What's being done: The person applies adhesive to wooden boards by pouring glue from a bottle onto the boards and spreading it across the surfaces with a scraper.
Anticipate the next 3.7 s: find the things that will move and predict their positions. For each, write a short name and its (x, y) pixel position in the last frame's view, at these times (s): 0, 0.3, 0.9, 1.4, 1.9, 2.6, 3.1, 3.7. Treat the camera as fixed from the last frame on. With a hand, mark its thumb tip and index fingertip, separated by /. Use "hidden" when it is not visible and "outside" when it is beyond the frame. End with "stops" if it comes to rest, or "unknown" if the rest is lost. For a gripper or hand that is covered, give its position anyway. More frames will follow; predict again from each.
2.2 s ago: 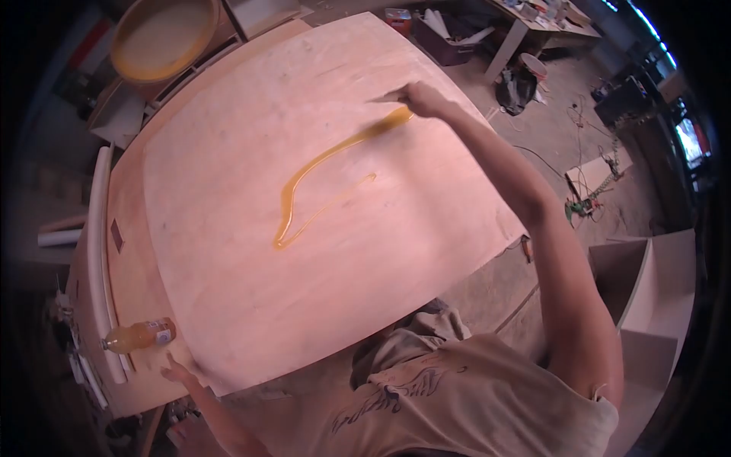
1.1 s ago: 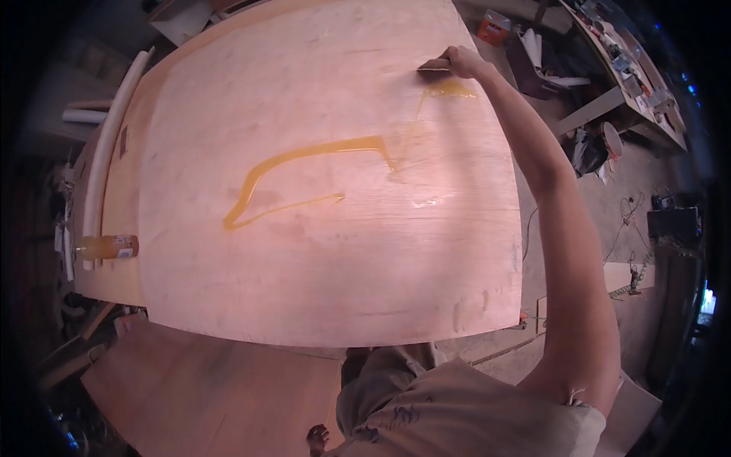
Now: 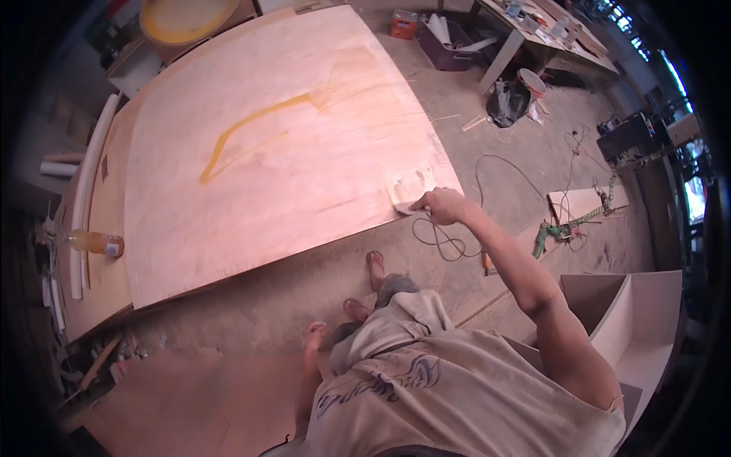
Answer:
flat grey rectangular scraper: (412, 205) (440, 178) (448, 74) (364, 46) (335, 68) (402, 46) (335, 63) (397, 51)
left hand: (322, 322)/(320, 322) (336, 323)/(336, 322) (446, 310)/(441, 313) (462, 298)/(458, 299) (486, 240)/(484, 232) (462, 217)/(460, 220) (464, 205)/(463, 205) (454, 202)/(452, 203)
right hand: (436, 212)/(417, 207) (462, 183)/(456, 173) (481, 60)/(446, 56) (384, 42)/(364, 45) (353, 69)/(332, 70) (416, 40)/(400, 47) (354, 68)/(333, 72) (409, 43)/(400, 48)

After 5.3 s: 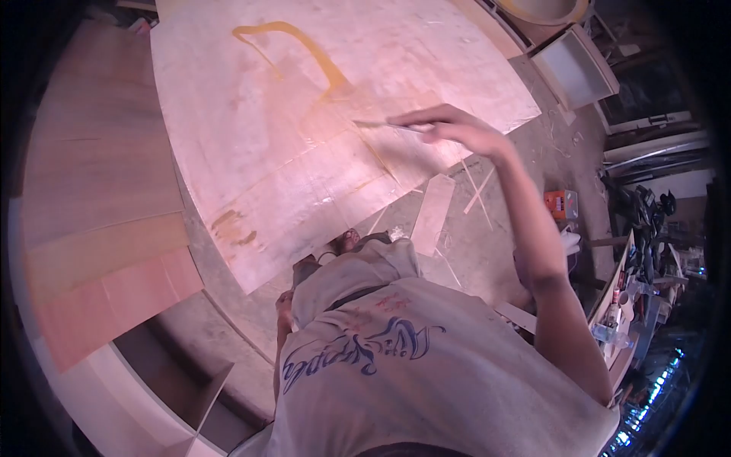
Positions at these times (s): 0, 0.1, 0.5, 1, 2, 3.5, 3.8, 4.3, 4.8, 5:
flat grey rectangular scraper: (391, 125) (356, 122) (330, 107) (411, 214) (346, 189) (376, 217) (290, 196) (281, 169) (259, 212) (245, 222)
left hand: (291, 292)/(294, 290) (290, 290)/(293, 288) (291, 296)/(293, 294) (290, 295)/(292, 294) (281, 324)/(280, 321) (250, 297)/(251, 294) (257, 306)/(260, 303) (257, 322)/(260, 319) (241, 310)/(244, 306) (239, 313)/(242, 310)
right hand: (424, 143)/(398, 126) (374, 144)/(366, 126) (328, 128)/(332, 104) (409, 226)/(406, 213) (347, 211)/(347, 193) (386, 237)/(383, 221) (307, 212)/(299, 194) (282, 195)/(285, 170) (265, 230)/(268, 206) (243, 230)/(249, 205)

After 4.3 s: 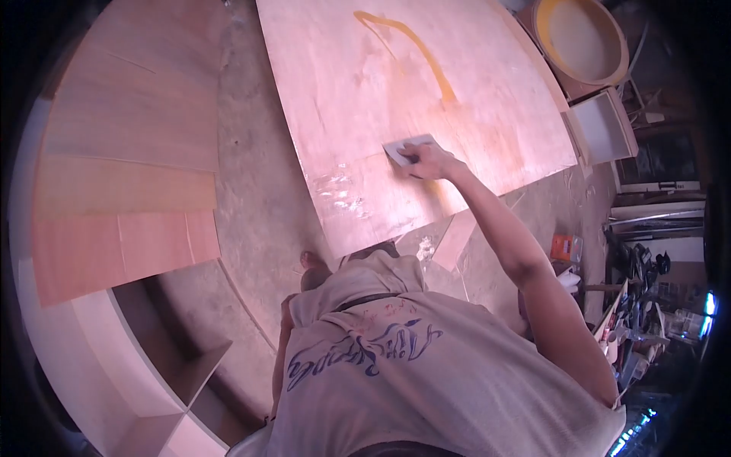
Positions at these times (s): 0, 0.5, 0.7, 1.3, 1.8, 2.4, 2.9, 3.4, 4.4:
flat grey rectangular scraper: (409, 150) (415, 176) (378, 184) (410, 235) (353, 178) (377, 218) (373, 203) (352, 207) (339, 196)
left hand: (297, 298)/(300, 295) (287, 282)/(289, 279) (283, 285)/(285, 282) (259, 310)/(260, 307) (225, 275)/(228, 273) (208, 211)/(212, 212) (220, 150)/(223, 151) (231, 114)/(233, 116) (209, 121)/(211, 122)
right hand: (409, 172)/(407, 152) (427, 192)/(418, 175) (383, 189)/(382, 170) (410, 252)/(408, 236) (348, 199)/(354, 175) (365, 252)/(367, 225) (343, 220)/(372, 205) (325, 223)/(345, 213) (310, 180)/(341, 190)

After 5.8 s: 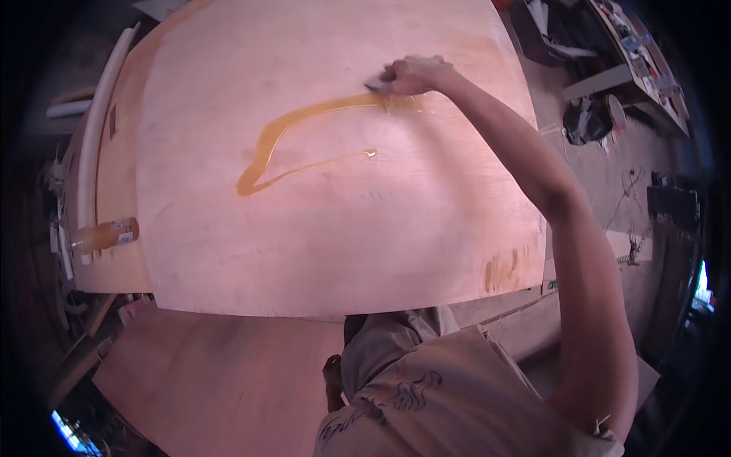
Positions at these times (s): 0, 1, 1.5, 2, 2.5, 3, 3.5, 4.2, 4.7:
flat grey rectangular scraper: (384, 82) (467, 340) (439, 62) (264, 117) (390, 100) (459, 265) (474, 239) (431, 28) (476, 192)
left hand: (340, 360)/(337, 354) (303, 327)/(305, 325) (295, 340)/(296, 336) (316, 361)/(316, 358) (306, 333)/(306, 329) (284, 311)/(285, 308) (278, 307)/(279, 305) (311, 360)/(312, 356) (278, 320)/(278, 317)
right hand: (390, 98)/(396, 87) (478, 345)/(475, 327) (454, 76)/(451, 70) (280, 151)/(265, 143) (402, 132)/(388, 123) (448, 294)/(453, 262) (505, 278)/(484, 237) (426, 29)/(429, 29) (472, 200)/(471, 193)

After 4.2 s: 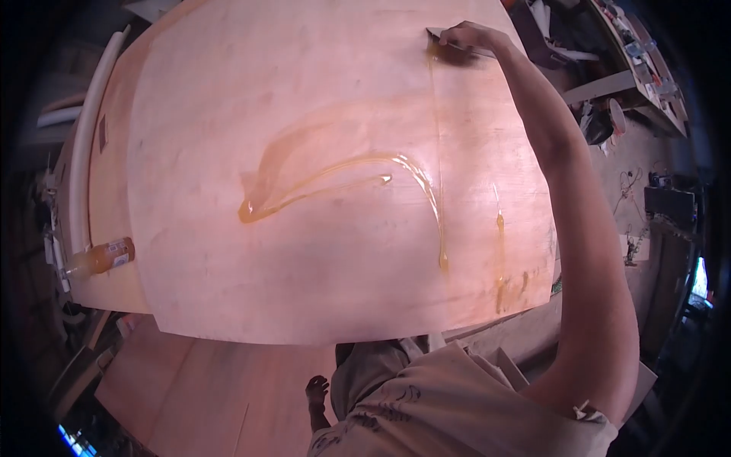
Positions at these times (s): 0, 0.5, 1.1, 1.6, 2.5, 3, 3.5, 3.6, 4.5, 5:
flat grey rectangular scraper: (448, 38) (495, 222) (508, 327) (491, 306) (460, 271) (468, 311) (371, 46) (361, 28) (429, 351) (338, 77)
left hand: (319, 378)/(320, 374) (284, 340)/(284, 336) (294, 340)/(296, 338) unknown
right hand: (443, 39)/(445, 38) (491, 231)/(489, 221) (524, 338)/(519, 313) unknown

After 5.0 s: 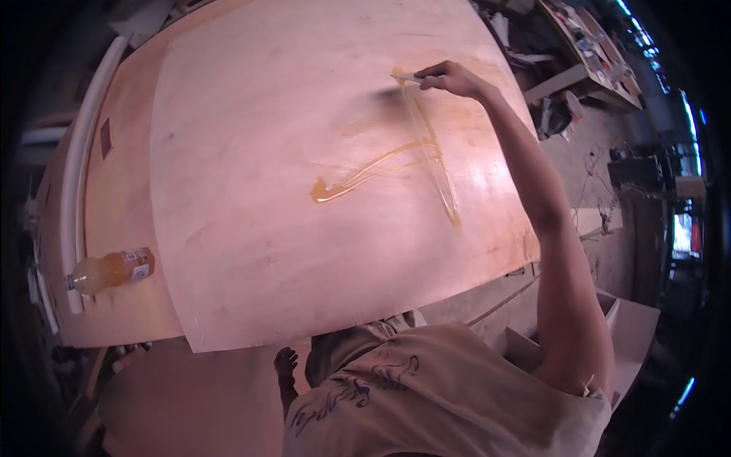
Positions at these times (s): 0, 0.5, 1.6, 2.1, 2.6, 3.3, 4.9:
flat grey rectangular scraper: (413, 79) (397, 63) (467, 284) hidden hidden (428, 310) hidden
left hand: (286, 351)/(288, 347) (303, 375)/(303, 371) (259, 341)/(259, 339) unknown
right hand: (426, 86)/(421, 76) (394, 67)/(393, 67) (480, 291)/(473, 283) unknown

